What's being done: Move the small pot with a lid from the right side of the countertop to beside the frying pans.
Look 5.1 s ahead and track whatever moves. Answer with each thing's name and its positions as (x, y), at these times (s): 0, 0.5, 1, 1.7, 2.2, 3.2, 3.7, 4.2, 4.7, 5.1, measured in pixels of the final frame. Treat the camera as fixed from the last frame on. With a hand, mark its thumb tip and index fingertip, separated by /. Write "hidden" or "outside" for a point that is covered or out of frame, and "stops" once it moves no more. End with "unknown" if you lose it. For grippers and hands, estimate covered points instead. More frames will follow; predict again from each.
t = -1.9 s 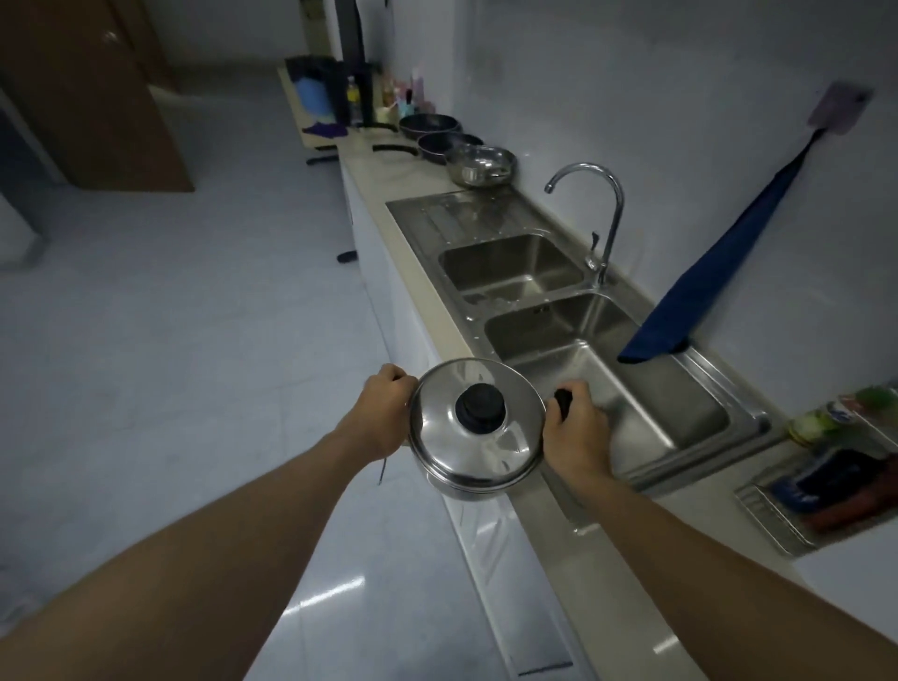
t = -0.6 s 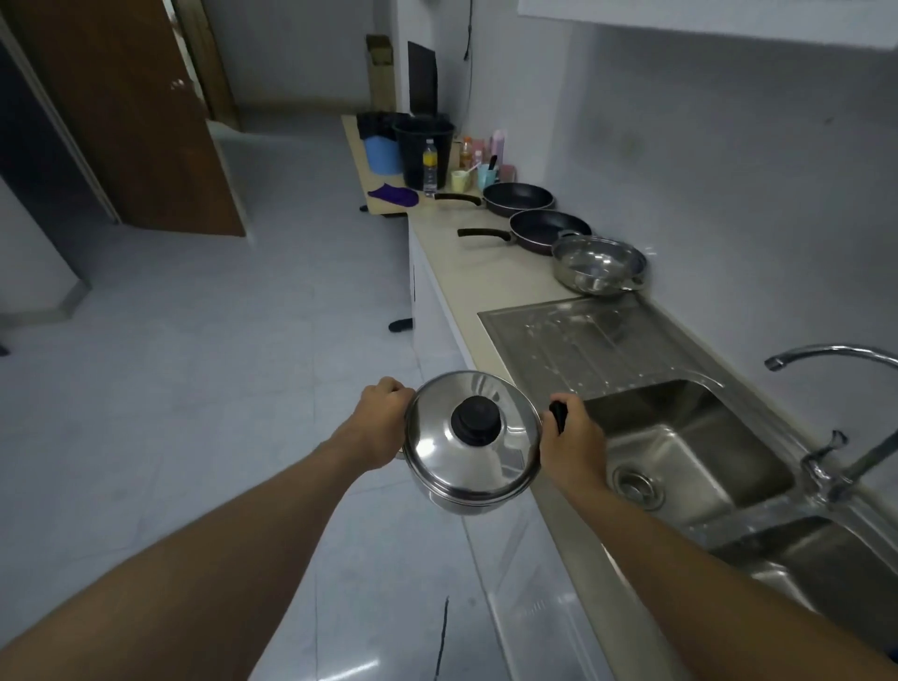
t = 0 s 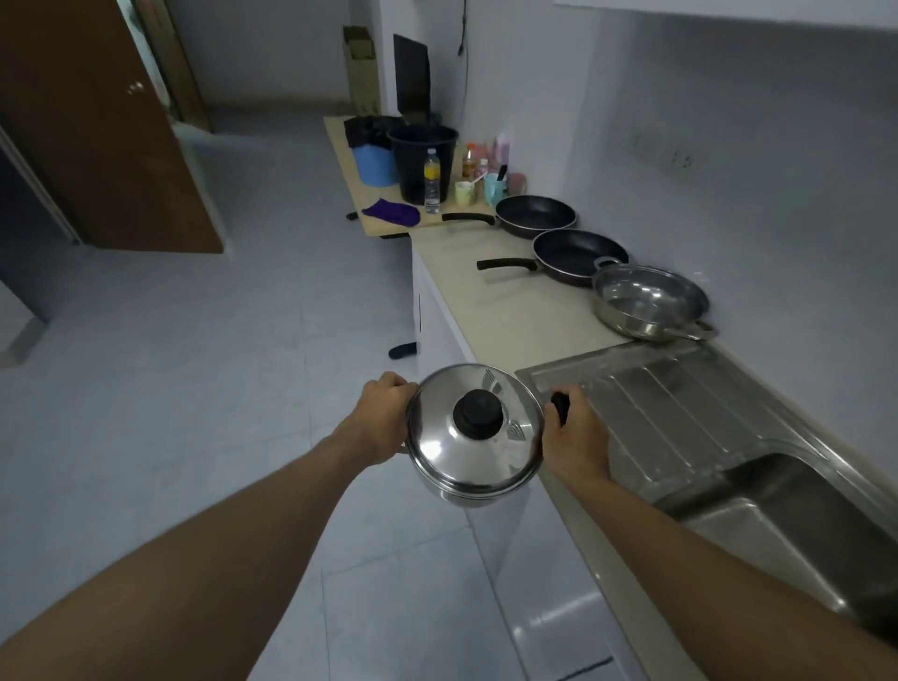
small steel pot with lid: (474, 431) (437, 341) (434, 272) (427, 222) (458, 210) (485, 216) (498, 215) stops
left hand: (404, 408)/(417, 394) (384, 321)/(398, 312) (385, 261)/(395, 257) (397, 211)/(403, 209) (433, 201)/(441, 201) (476, 207)/(479, 212) (495, 210)/(508, 208) (500, 206)/(511, 208) (518, 193)/(531, 195) (536, 209)/(551, 221)
right hand: (554, 405)/(552, 397) (503, 323)/(505, 315) (485, 259)/(486, 253) (472, 223)/(476, 219) (499, 215)/(502, 214) (518, 223)/(531, 225) (526, 218)/(540, 226) (532, 218)/(545, 226) (533, 213)/(554, 230) (542, 228)/(566, 252)

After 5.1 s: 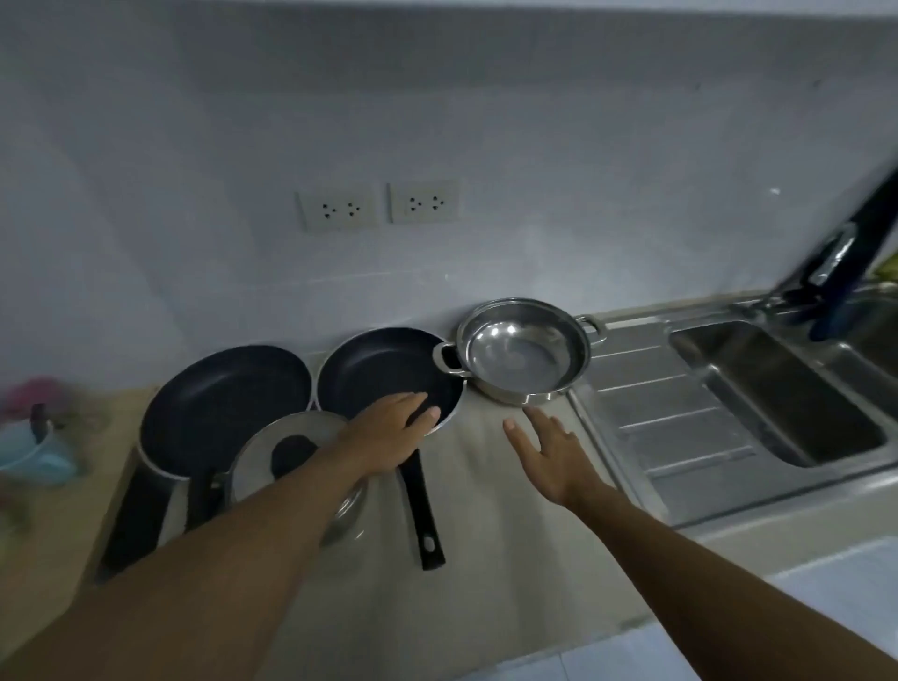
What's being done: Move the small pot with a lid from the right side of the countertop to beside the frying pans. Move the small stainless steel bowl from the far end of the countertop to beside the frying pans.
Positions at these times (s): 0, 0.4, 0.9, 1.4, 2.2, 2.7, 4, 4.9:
left hand: (435, 412)/(424, 395) (683, 437)/(650, 428) outside outside outside outside outside outside
right hand: (510, 422)/(523, 404) (768, 470)/(762, 452) outside outside outside outside outside outside

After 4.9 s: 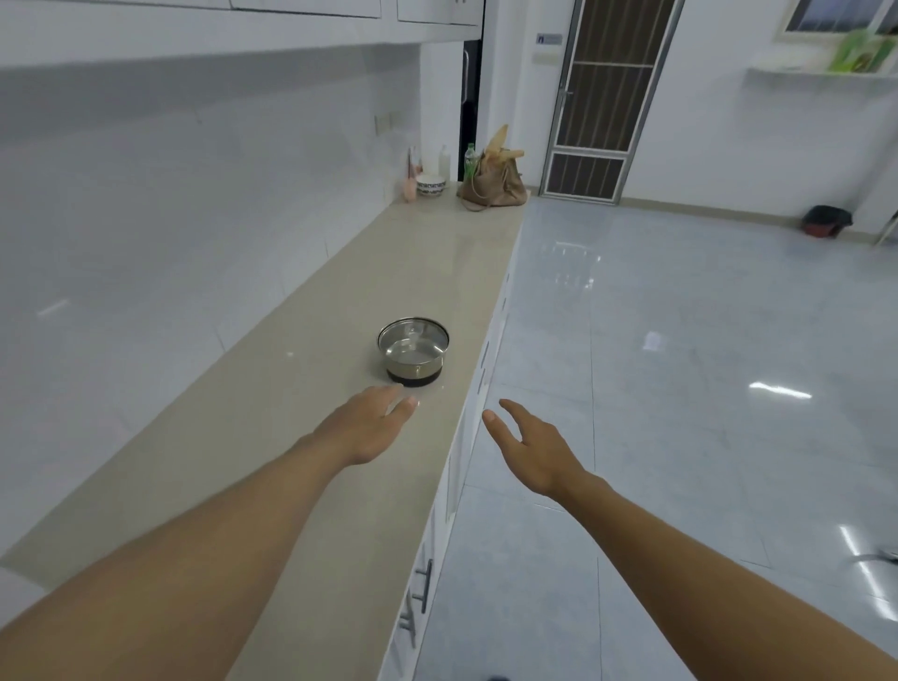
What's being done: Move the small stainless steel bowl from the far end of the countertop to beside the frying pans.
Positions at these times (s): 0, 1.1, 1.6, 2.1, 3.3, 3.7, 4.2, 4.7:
small stainless steel bowl: (414, 350) (414, 347) (404, 351) (337, 386) hidden hidden hidden hidden
left hand: (411, 398)/(405, 415) (395, 333)/(390, 326) (383, 338)/(374, 330) (308, 376)/(291, 366) unknown
right hand: (491, 412)/(502, 397) (425, 327)/(424, 320) (414, 327)/(411, 321) (345, 355)/(335, 345) unknown

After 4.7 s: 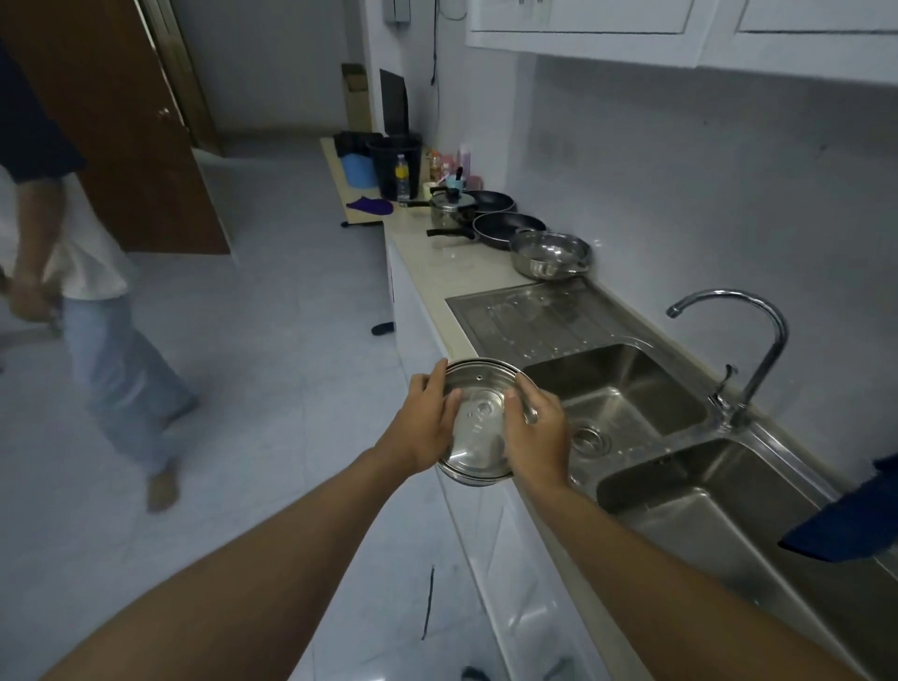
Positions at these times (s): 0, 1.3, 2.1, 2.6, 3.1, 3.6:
small stainless steel bowl: (481, 421) (425, 241) (456, 232) (467, 243) (473, 241) (484, 239)
left hand: (459, 385)/(448, 355) (416, 222)/(414, 213) (451, 217)/(452, 212) (465, 231)/(471, 228) (472, 230)/(480, 226) (483, 227)/(491, 225)
right hand: (512, 388)/(515, 374) (443, 228)/(449, 225) (472, 222)/(479, 220) (481, 237)/(490, 238) (487, 234)/(506, 237) (497, 232)/(514, 237)

